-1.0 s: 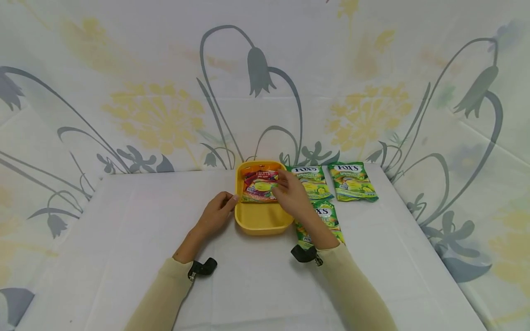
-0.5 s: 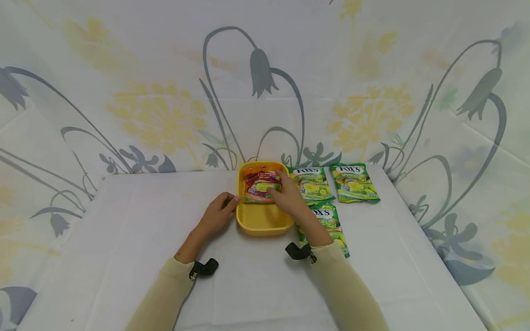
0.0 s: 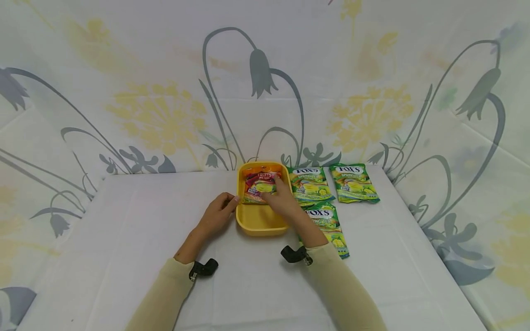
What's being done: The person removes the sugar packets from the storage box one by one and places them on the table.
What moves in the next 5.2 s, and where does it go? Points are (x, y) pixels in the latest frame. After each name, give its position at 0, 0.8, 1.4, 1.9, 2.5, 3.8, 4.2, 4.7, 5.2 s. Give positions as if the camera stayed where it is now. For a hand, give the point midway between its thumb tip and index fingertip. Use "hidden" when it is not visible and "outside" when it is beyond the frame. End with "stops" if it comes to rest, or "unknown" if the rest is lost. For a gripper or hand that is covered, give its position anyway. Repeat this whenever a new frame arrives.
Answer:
red and orange Fox's Fruits candy packet: (263, 185) (262, 185) (262, 186) (262, 187) (262, 187) (270, 184) (278, 185) (293, 194) (309, 204)
right hand: (271, 183) (270, 182) (269, 183) (269, 183) (273, 185) (285, 182) (295, 184) (310, 190) (328, 198)

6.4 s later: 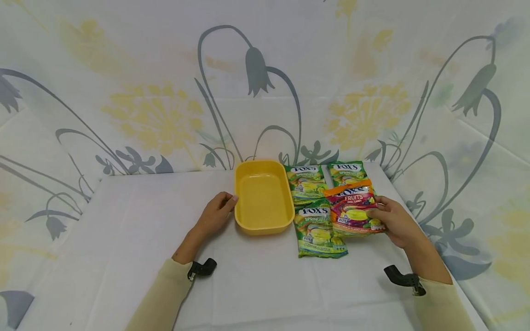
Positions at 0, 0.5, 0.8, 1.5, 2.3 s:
red and orange Fox's Fruits candy packet: (354, 209) (364, 218) (366, 221) stops
right hand: (367, 203) (376, 211) (377, 214) stops

